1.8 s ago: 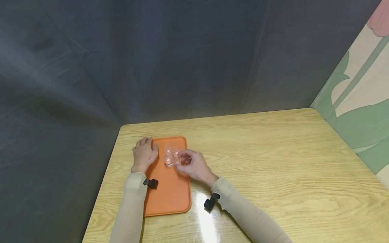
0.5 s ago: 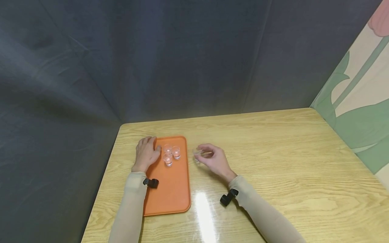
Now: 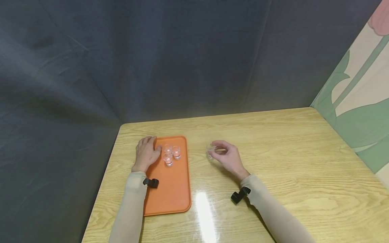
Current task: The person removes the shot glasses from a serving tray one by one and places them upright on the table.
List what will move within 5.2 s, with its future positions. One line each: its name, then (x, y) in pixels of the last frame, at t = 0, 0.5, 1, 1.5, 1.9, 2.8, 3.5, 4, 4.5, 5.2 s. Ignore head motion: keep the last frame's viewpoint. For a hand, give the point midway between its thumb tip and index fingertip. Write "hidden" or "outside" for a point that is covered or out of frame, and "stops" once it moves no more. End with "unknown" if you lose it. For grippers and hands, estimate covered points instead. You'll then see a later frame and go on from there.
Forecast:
clear shot glass: (211, 153) (225, 151) (248, 147) (266, 145) (278, 144) stops
right hand: (215, 148) (230, 146) (254, 143) (274, 141) (286, 139) (287, 135) (253, 127) (228, 127) (207, 135) (184, 145)

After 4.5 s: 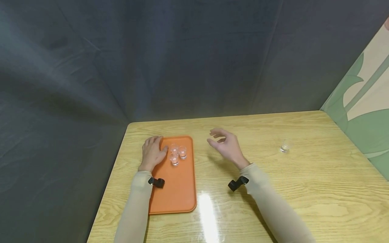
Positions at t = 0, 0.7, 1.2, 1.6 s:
right hand: (214, 136) (190, 145) (186, 150) (186, 150)

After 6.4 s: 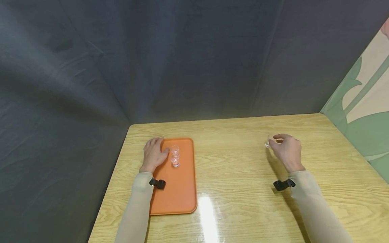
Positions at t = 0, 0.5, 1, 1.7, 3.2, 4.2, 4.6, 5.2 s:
right hand: (276, 139) (263, 135) (235, 142) (208, 152) (178, 160) (178, 160) (179, 159) (184, 157)

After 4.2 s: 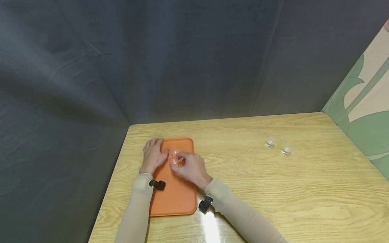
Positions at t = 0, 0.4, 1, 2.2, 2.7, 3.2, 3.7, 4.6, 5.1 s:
clear shot glass: (174, 161) (176, 160) (179, 158) (215, 151) (228, 148) (246, 146) (261, 146) (277, 147) (278, 148)
right hand: (178, 161) (179, 160) (184, 158) (219, 147) (233, 144) (252, 142) (267, 142) (282, 145) (285, 145)

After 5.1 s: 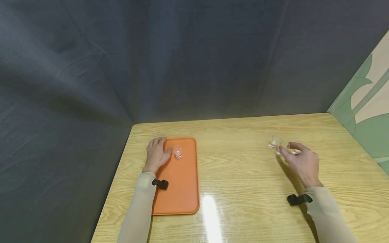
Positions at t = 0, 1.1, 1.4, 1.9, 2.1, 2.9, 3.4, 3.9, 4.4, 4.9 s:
right hand: (289, 146) (263, 145) (253, 146) (238, 147) (233, 149) (214, 151) (199, 153) (190, 153) (181, 150) (181, 150)

